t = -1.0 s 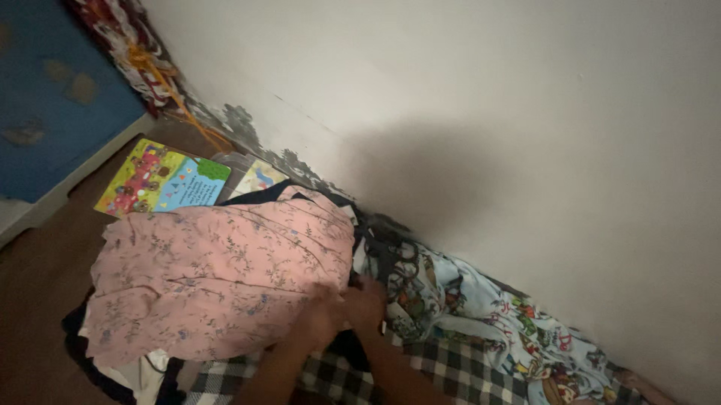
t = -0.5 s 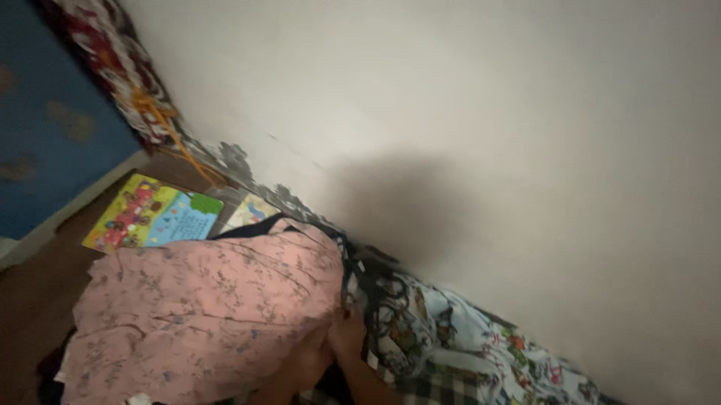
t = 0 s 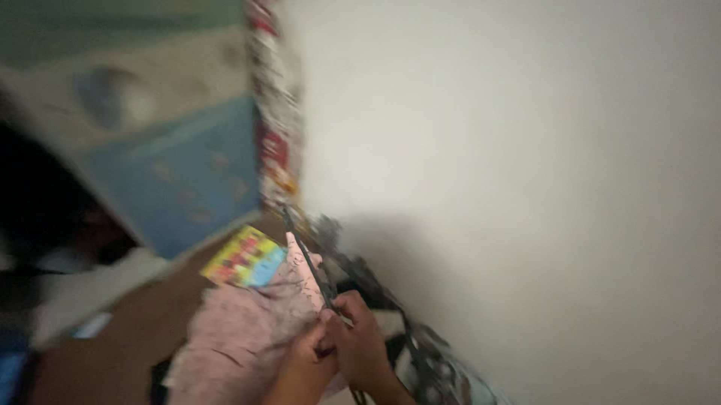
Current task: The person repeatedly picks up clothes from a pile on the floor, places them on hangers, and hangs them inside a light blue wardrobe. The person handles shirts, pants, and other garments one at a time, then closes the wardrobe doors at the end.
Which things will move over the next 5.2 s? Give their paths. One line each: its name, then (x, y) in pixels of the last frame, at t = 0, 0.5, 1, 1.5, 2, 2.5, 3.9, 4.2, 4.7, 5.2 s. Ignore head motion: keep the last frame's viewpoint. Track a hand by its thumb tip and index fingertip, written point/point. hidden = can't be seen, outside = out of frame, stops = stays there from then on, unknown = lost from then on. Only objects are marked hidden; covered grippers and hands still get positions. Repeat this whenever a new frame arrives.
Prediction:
pink floral garment on a black hanger: (248, 337) (88, 222) outside outside outside outside hidden hidden hidden outside
bunch of cream and navy clothes on hangers: (313, 369) (313, 369) (313, 369) (313, 369) (313, 369) (313, 369) (313, 369) (313, 369) (346, 364) (274, 341)
left hand: (345, 348)/(349, 328) (44, 192)/(54, 184) unknown
right hand: (329, 317)/(335, 315) (186, 247)/(184, 222) (170, 23)/(191, 75) unknown

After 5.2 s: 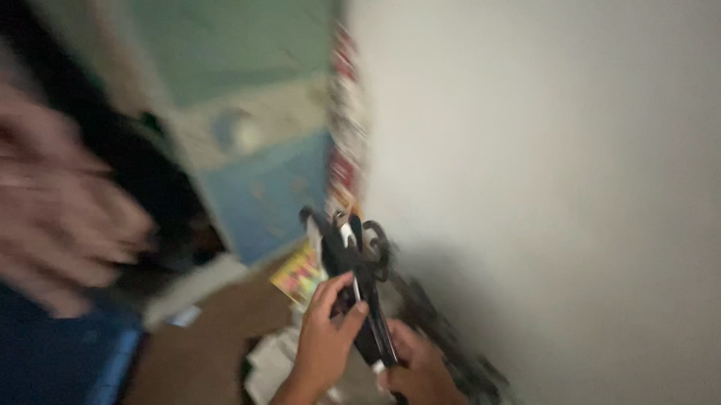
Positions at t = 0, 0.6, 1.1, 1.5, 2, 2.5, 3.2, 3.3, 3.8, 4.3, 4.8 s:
pink floral garment on a black hanger: (56, 208) (56, 208) outside outside hidden hidden hidden hidden hidden hidden hidden
bunch of cream and navy clothes on hangers: (332, 309) outside outside outside hidden outside outside outside outside hidden hidden
left hand: (359, 307)/(349, 282) outside/(11, 237) outside outside outside outside outside outside outside outside unknown
right hand: (381, 371)/(369, 327) outside outside outside outside outside outside outside outside outside unknown

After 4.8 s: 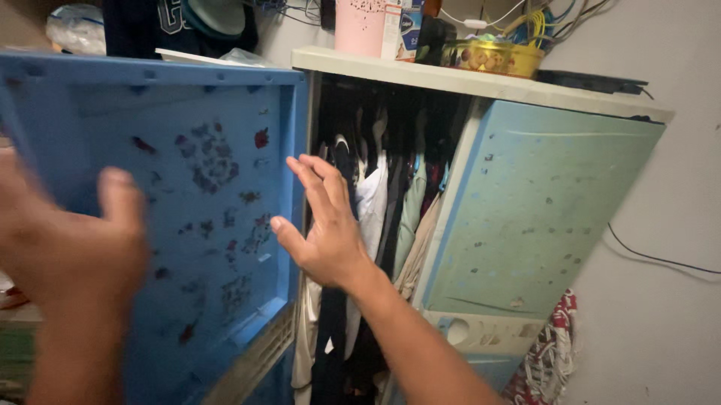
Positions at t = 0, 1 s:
blue wardrobe door with stickers: (180, 219) (351, 197)
left hand: (125, 184)/(2, 145) (406, 229)/(426, 172)
right hand: (277, 222)/(295, 157) (410, 222)/(433, 172)

